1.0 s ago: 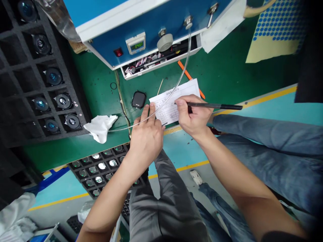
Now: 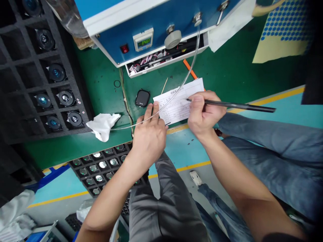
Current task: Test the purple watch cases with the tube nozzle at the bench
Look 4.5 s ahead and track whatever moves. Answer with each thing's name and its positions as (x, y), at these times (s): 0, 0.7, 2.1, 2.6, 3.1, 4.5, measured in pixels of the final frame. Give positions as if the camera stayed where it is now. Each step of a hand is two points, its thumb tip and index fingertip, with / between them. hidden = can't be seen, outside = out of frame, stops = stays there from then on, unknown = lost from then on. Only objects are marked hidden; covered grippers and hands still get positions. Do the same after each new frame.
black pen: (230, 105) (214, 107) (209, 110) (210, 108) (222, 101) (226, 96)
left hand: (165, 127)/(160, 125) (165, 128)/(161, 127) (177, 137)/(168, 134) (176, 137)/(168, 135) (177, 136)/(168, 134) (170, 138)/(163, 137)
right hand: (197, 97)/(188, 102) (182, 106)/(177, 110) (180, 107)/(175, 111) (180, 106)/(175, 110) (187, 101)/(181, 106) (193, 96)/(184, 99)

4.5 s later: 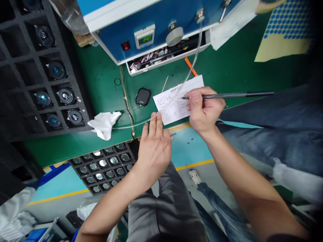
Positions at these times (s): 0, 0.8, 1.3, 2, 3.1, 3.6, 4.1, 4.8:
black pen: (227, 95) (212, 107) (211, 108) (212, 108) (216, 109) (238, 102) (247, 99) (249, 100)
left hand: (170, 137)/(163, 136) (165, 132)/(161, 129) (166, 133)/(161, 129) (166, 133)/(161, 129) (166, 133)/(160, 128) (165, 133)/(159, 130) stops
right hand: (193, 95)/(185, 99) (179, 106)/(175, 109) (180, 105)/(176, 110) (182, 105)/(177, 111) (184, 106)/(179, 111) (202, 99)/(193, 105) (209, 96)/(199, 102) (213, 95)/(201, 101)

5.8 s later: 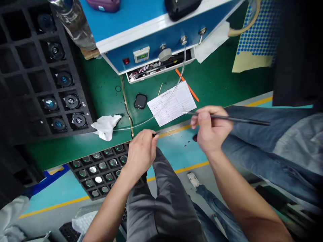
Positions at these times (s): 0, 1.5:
black pen: (227, 118) (240, 54)
left hand: (158, 135)/(157, 137) (166, 126)/(162, 114)
right hand: (203, 112)/(200, 115) (221, 65)/(219, 64)

